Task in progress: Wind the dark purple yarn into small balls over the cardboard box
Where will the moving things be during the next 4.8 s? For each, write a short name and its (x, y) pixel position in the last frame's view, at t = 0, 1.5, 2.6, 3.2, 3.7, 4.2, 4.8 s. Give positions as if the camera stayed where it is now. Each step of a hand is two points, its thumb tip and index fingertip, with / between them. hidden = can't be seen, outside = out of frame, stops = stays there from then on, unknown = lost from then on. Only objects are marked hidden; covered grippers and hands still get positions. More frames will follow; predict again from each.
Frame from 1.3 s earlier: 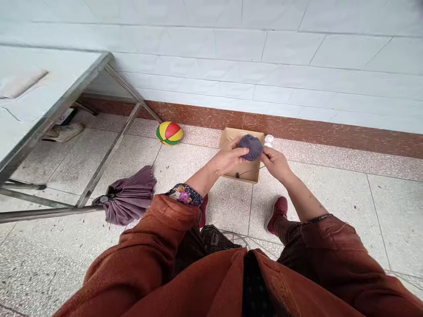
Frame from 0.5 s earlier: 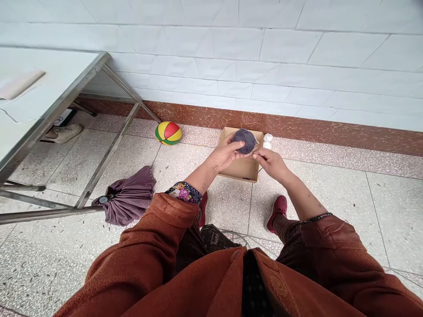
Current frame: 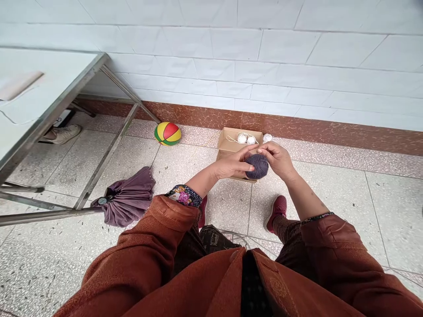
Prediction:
dark purple yarn ball: (256, 166) (256, 162) (243, 148) (258, 166) (241, 151) (246, 148) (254, 160)
loose purple yarn end: hidden hidden hidden hidden (239, 176) (254, 174) (246, 177)
left hand: (255, 170)/(263, 148) (257, 174)/(262, 147) (246, 153)/(246, 140) (256, 174)/(260, 152) (244, 162)/(242, 145) (248, 155)/(252, 138) (252, 167)/(259, 144)
right hand: (257, 149)/(258, 153) (254, 152)/(256, 157) (248, 163)/(250, 167) (257, 152)/(258, 156) (246, 166)/(248, 170) (252, 155)/(253, 160) (257, 149)/(256, 154)

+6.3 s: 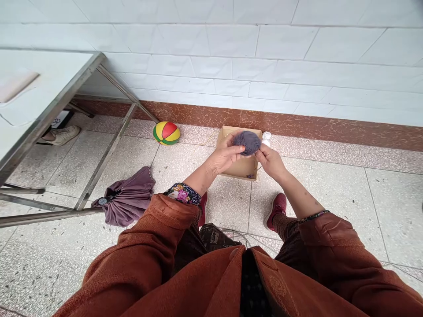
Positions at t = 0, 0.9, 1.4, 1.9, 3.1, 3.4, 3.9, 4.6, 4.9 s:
dark purple yarn ball: (247, 143) (236, 144) (249, 143) (257, 167) (259, 166) (245, 138) (247, 152) (226, 143) (242, 152)
loose purple yarn end: (249, 176) (254, 176) (257, 176) hidden (268, 184) (264, 182) (252, 181) (235, 181) (241, 180)
left hand: (246, 150)/(246, 134) (241, 148)/(237, 135) (243, 145)/(251, 133) (252, 169)/(258, 141) (258, 168)/(262, 147) (242, 141)/(249, 132) (243, 153)/(245, 135) (229, 141)/(223, 132) (242, 154)/(239, 132)
right hand: (252, 150)/(252, 155) (248, 155)/(249, 159) (255, 148)/(255, 155) (254, 145)/(256, 150) (263, 141)/(262, 147) (259, 142)/(258, 150) (250, 144)/(252, 149) (231, 151)/(235, 154) (242, 136)/(244, 141)

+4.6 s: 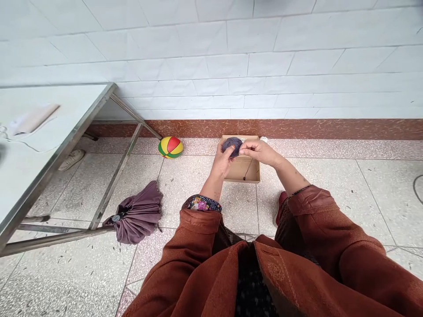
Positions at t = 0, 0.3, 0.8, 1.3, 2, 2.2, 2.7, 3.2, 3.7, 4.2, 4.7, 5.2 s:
dark purple yarn ball: (232, 147) (247, 153) (240, 136) (236, 125) (245, 126) (240, 132) (253, 135) (252, 142) (250, 134) (246, 131) (239, 131) (244, 139)
loose purple yarn end: (245, 178) (249, 177) (264, 176) (258, 177) (265, 170) (273, 166) (260, 169) (270, 156) (266, 148) (254, 150) (254, 152) (251, 147)
left hand: (235, 144)/(228, 138) (248, 154)/(242, 136) (246, 138)/(240, 127) (232, 126)/(236, 118) (245, 126)/(241, 115) (247, 131)/(238, 122) (252, 134)/(252, 119) (256, 145)/(252, 132) (243, 129)/(252, 129) (242, 126)/(242, 126) (246, 133)/(237, 126) (248, 145)/(244, 133)
right hand: (238, 152)/(241, 155) (246, 139)/(248, 143) (244, 135)/(248, 138) (247, 131)/(251, 136) (251, 133)/(255, 139) (250, 137)/(251, 143) (255, 127)/(256, 133) (253, 131)/(255, 136) (255, 132)/(258, 138) (254, 137)/(257, 144) (250, 147)/(253, 153) (250, 142)/(252, 146)

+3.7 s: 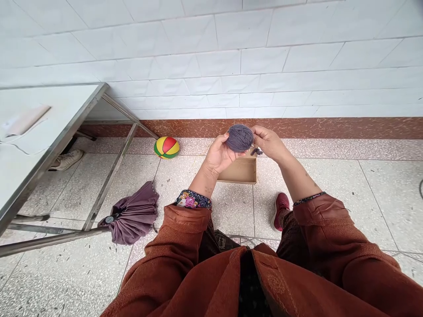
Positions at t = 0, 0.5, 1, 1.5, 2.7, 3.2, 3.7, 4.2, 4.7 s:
dark purple yarn ball: (239, 137) (235, 134) (228, 134) (235, 142) (218, 136) (233, 137) (238, 149) (232, 138) (244, 146)
loose purple yarn end: (256, 151) (244, 154) (244, 156) (242, 150) (253, 143) (235, 154) (257, 144) hidden hidden
left hand: (230, 132)/(241, 131) (228, 129)/(232, 128) (235, 136)/(227, 128) (239, 148)/(235, 136) (225, 133)/(214, 129) (242, 140)/(232, 129) (244, 152)/(241, 143) (238, 135)/(231, 132) (238, 138)/(252, 135)
right hand: (245, 135)/(249, 141) (244, 141)/(247, 147) (239, 151)/(243, 157) (241, 146)/(243, 149) (248, 147)/(249, 142) (241, 151)/(241, 141) (252, 139)/(253, 144) (245, 156)/(247, 160) (250, 152)/(249, 156)

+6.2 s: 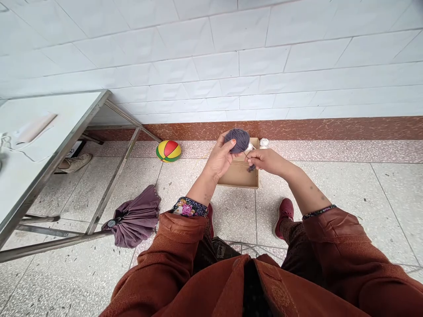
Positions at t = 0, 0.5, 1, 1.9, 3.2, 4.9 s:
dark purple yarn ball: (237, 141) (248, 159) (233, 140) (227, 139) (242, 159) (230, 148)
loose purple yarn end: (252, 167) (253, 168) (255, 169) (241, 168) (253, 149) hidden
left hand: (237, 141)/(234, 134) (244, 158)/(251, 141) (234, 142)/(229, 129) (231, 140)/(226, 133) (239, 152)/(249, 148) (237, 156)/(231, 142)
right hand: (248, 160)/(246, 165) (254, 152)/(250, 156) (251, 163)/(246, 159) (243, 159)/(243, 163) (254, 148)/(250, 149) (244, 166)/(247, 172)

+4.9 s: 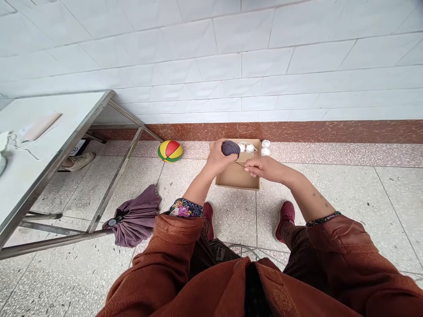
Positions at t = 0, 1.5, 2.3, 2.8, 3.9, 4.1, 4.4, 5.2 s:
dark purple yarn ball: (231, 150) (235, 157) (261, 153) (249, 175) stops
loose purple yarn end: hidden hidden (233, 193) (233, 183) (240, 207) (242, 218) (246, 236) (286, 241)
left hand: (238, 157)/(232, 143) (230, 150)/(241, 154) (239, 184)/(236, 187) (237, 176)/(237, 181) (214, 203)/(218, 194) (228, 214)/(231, 202) (228, 215)/(229, 206) (290, 262)/(293, 249)
right hand: (245, 168)/(248, 174) (245, 163)/(243, 143) (256, 142)/(262, 141) unknown

